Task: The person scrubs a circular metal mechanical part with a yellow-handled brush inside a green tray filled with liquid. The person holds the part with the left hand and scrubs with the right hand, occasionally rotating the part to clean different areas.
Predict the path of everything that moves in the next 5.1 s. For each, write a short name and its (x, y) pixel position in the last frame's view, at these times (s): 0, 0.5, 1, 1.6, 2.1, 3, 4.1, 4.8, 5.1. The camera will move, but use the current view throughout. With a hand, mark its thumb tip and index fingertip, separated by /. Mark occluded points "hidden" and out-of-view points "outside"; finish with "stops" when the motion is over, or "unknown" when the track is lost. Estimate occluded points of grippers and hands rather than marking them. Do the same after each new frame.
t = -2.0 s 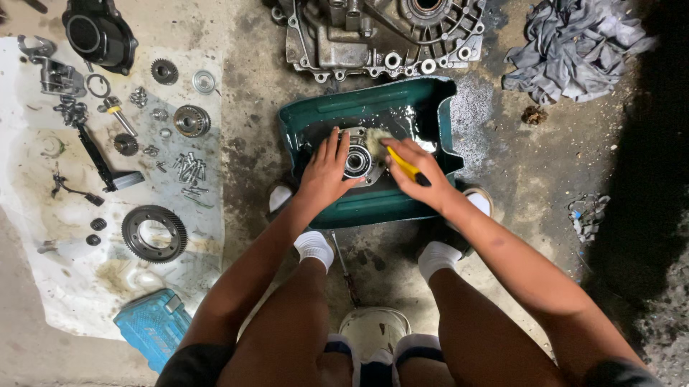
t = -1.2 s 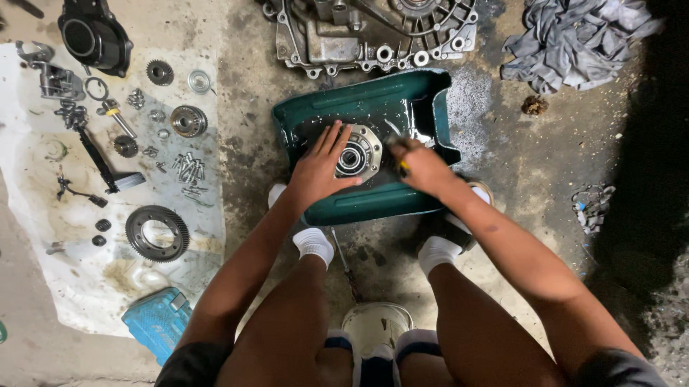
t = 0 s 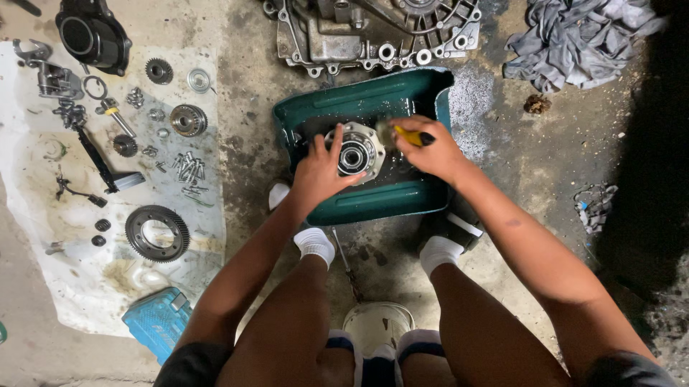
yellow-handled brush: (405, 134) (406, 164) (394, 170) (396, 188) (409, 130) (400, 180) (391, 145) (395, 154) (398, 152)
left hand: (361, 178)/(336, 127) (361, 178)/(341, 126) (365, 177)/(346, 132) (358, 179)/(340, 136) (352, 180)/(343, 134) (352, 183)/(331, 127) (356, 183)/(345, 124) (359, 184)/(341, 130) (358, 187)/(324, 142)
right hand: (395, 140)/(390, 128) (398, 170)/(393, 154) (384, 167)/(380, 155) (389, 196)/(383, 187) (397, 131)/(396, 115) (403, 184)/(393, 161) (382, 149)/(377, 140) (384, 160)/(375, 153) (387, 146)/(384, 136)

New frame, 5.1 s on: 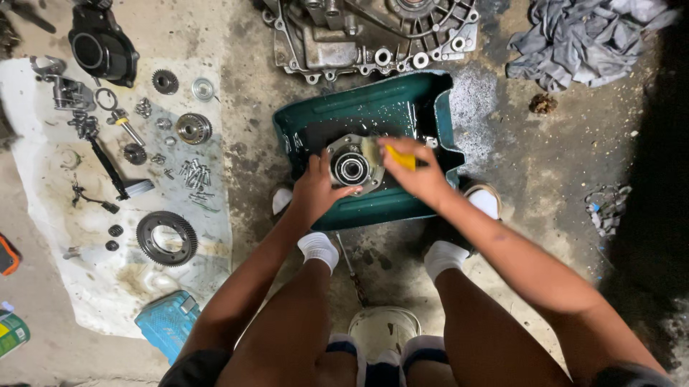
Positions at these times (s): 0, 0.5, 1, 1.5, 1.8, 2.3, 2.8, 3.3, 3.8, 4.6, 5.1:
yellow-handled brush: (396, 157) (404, 131) (405, 197) (401, 141) (394, 185) (392, 179) (401, 143) (390, 206) (398, 133) (402, 194) (411, 179)
left hand: (359, 192)/(324, 147) (360, 190)/(332, 136) (354, 195)/(327, 141) (362, 200)/(368, 140) (369, 188)/(351, 129) (354, 186)/(351, 133) (346, 184)/(324, 147) (357, 186)/(331, 135) (348, 190)/(322, 140) (355, 186)/(356, 136) (361, 171)/(331, 134)
right hand: (385, 152)/(382, 141) (390, 133)/(385, 123) (396, 200)/(390, 192) (390, 146)/(387, 135) (392, 189)/(383, 176) (385, 180)/(378, 160) (392, 146)/(389, 131) (385, 217)/(376, 197) (389, 137)/(387, 120) (397, 200)/(395, 183) (404, 181)/(405, 166)

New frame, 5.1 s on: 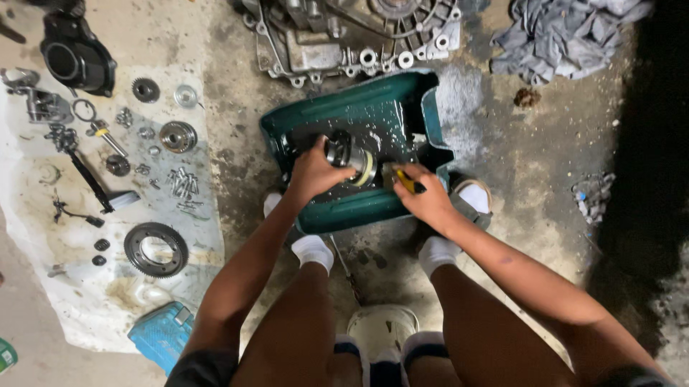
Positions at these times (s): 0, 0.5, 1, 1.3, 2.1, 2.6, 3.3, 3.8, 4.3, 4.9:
circular metal bearing housing: (350, 159) (346, 161) (330, 161) (337, 164) (334, 152) stops
yellow-handled brush: (403, 177) (402, 172) (400, 173) (398, 172) (391, 162) (378, 186) (376, 179) (369, 147) (370, 145) (373, 186)
left hand: (352, 172)/(320, 136) (335, 167)/(334, 159) (312, 149)/(297, 134) (345, 174)/(330, 139) (347, 169)/(327, 130) (346, 177)/(315, 139) (342, 183)/(330, 134) (350, 179)/(319, 130) stops
right hand: (396, 180)/(396, 165) (397, 175)/(397, 160) (394, 177)/(396, 163) (392, 176)/(394, 161) (389, 171)/(385, 151) (379, 194)/(365, 182) (375, 183)/(363, 169) (366, 154)/(363, 137) (365, 145)/(360, 131) (371, 190)/(366, 177)

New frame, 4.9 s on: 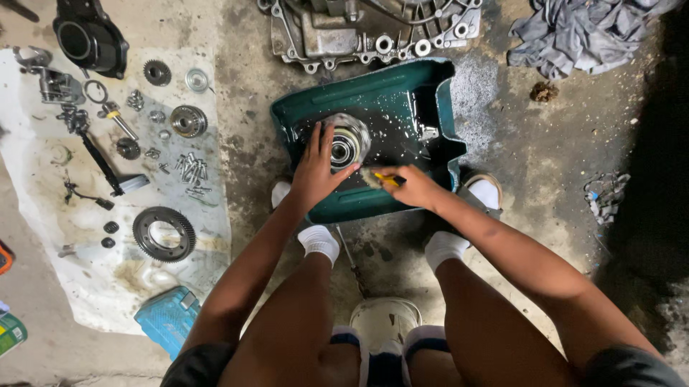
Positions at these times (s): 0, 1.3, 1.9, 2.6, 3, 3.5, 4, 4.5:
circular metal bearing housing: (341, 145) (341, 147) (342, 145) (352, 166) stops
yellow-handled brush: (382, 177) (378, 130) (393, 160) (389, 151) (404, 165) (385, 135) (393, 164) (399, 168)
left hand: (357, 168)/(330, 122) (356, 168)/(331, 123) (359, 167)/(335, 125) (358, 189)/(348, 143) (365, 189)/(346, 141) (359, 184)/(348, 139) (361, 190)/(350, 143) (357, 197)/(358, 147)
right hand: (380, 182)/(375, 169) (373, 133)/(369, 118) (389, 168)/(382, 152) (383, 160)/(373, 143) (392, 172)/(386, 168) (371, 143)/(362, 139) (386, 173)/(372, 168) (393, 172)/(385, 162)

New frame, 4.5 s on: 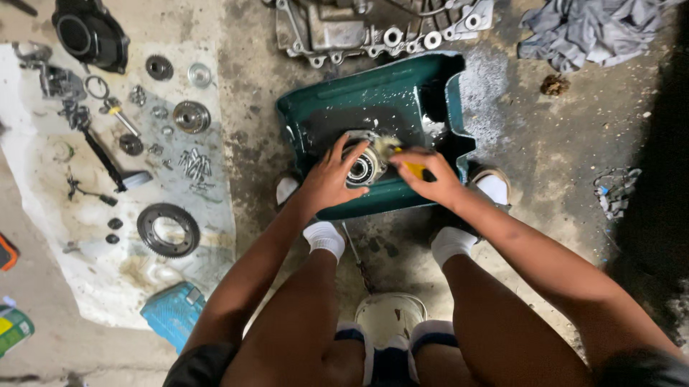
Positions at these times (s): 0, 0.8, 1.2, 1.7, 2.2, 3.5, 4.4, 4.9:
circular metal bearing housing: (361, 162) (360, 162) (361, 160) (359, 151) (328, 132) (355, 151) stops
yellow-handled brush: (407, 164) (405, 170) (404, 130) (413, 166) (359, 182) (397, 105) (397, 108) (397, 156)
left hand: (363, 193)/(364, 143) (371, 185)/(354, 140) (374, 180)/(352, 139) (368, 175)/(355, 130) (336, 157)/(319, 113) (372, 173)/(349, 130) stops
right hand: (401, 168)/(392, 158) (399, 173)/(389, 170) (398, 135)/(389, 128) (408, 171)/(397, 160) (373, 199)/(344, 185) (390, 112)/(381, 100) (388, 107)/(389, 94) (387, 164)/(375, 155)

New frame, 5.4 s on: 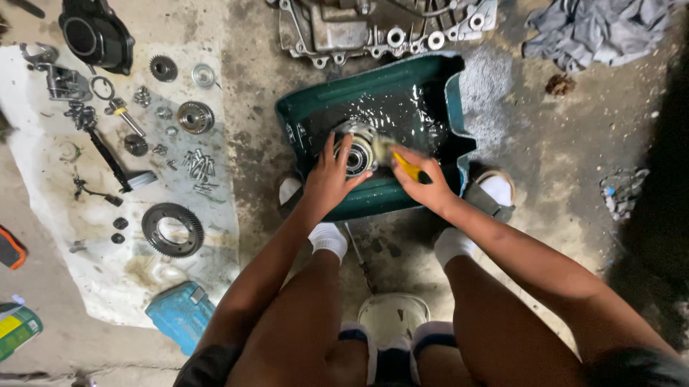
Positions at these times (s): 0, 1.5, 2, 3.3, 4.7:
yellow-handled brush: (403, 162) (386, 138) (402, 140) (392, 182) (402, 103)
right hand: (392, 172)/(386, 153) (387, 146)/(376, 129) (405, 152)/(392, 137) (392, 189)/(381, 173) (399, 114)/(387, 98)

